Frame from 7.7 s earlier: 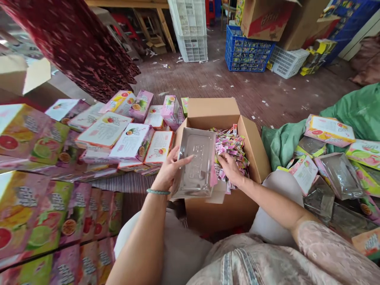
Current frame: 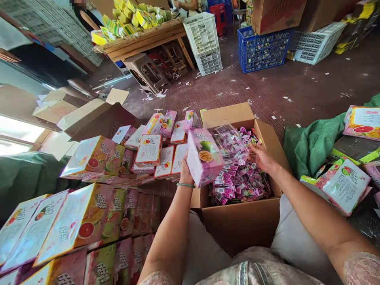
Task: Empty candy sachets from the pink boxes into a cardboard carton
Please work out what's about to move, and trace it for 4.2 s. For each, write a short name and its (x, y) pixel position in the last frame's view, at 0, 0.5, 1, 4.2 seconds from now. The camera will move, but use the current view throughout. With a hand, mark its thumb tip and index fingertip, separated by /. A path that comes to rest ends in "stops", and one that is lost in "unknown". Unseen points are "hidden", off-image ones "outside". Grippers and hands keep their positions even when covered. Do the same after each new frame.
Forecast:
pink passion fruit candy box: (204, 156) (217, 157) (238, 145) hidden
left hand: (188, 153)/(196, 151) (199, 148)/(207, 146) (209, 149)/(213, 152) (208, 196)/(200, 189)
right hand: (248, 144)/(250, 148) (234, 162)/(232, 150) (247, 153)/(250, 141) (272, 172)/(272, 173)

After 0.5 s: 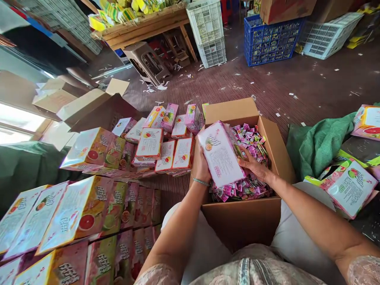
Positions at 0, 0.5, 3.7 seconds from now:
pink passion fruit candy box: (220, 154) (242, 143) hidden
left hand: (202, 144)/(210, 142) (212, 146)/(216, 148) (209, 193)/(201, 185)
right hand: (238, 161)/(236, 147) (252, 152)/(255, 139) (275, 172)/(276, 172)

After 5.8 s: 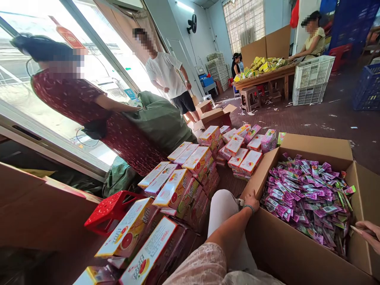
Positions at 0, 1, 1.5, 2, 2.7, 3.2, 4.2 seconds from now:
orange-pink candy box: (251, 162) (251, 162) (251, 162) (251, 162) (251, 162) (246, 160) (286, 188)
left hand: (257, 203)/(252, 190) (258, 202)/(253, 191) (257, 201)/(253, 190) (260, 178)/(256, 180) (254, 170)/(246, 160) (247, 168)/(240, 158) (278, 185)/(280, 185)

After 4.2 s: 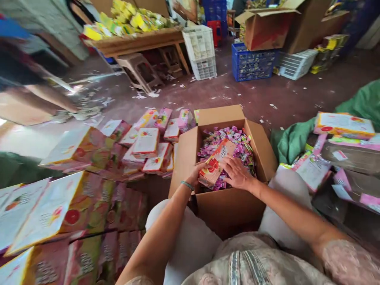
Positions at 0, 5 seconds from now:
orange-pink candy box: (217, 163) (215, 153)
right hand: (223, 175)/(220, 167) (227, 154)/(222, 152)

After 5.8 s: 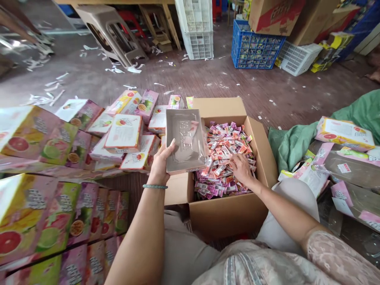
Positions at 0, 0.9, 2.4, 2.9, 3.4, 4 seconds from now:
right hand: (231, 160)/(228, 162) (229, 169)/(224, 167) (220, 159)/(219, 153) unknown

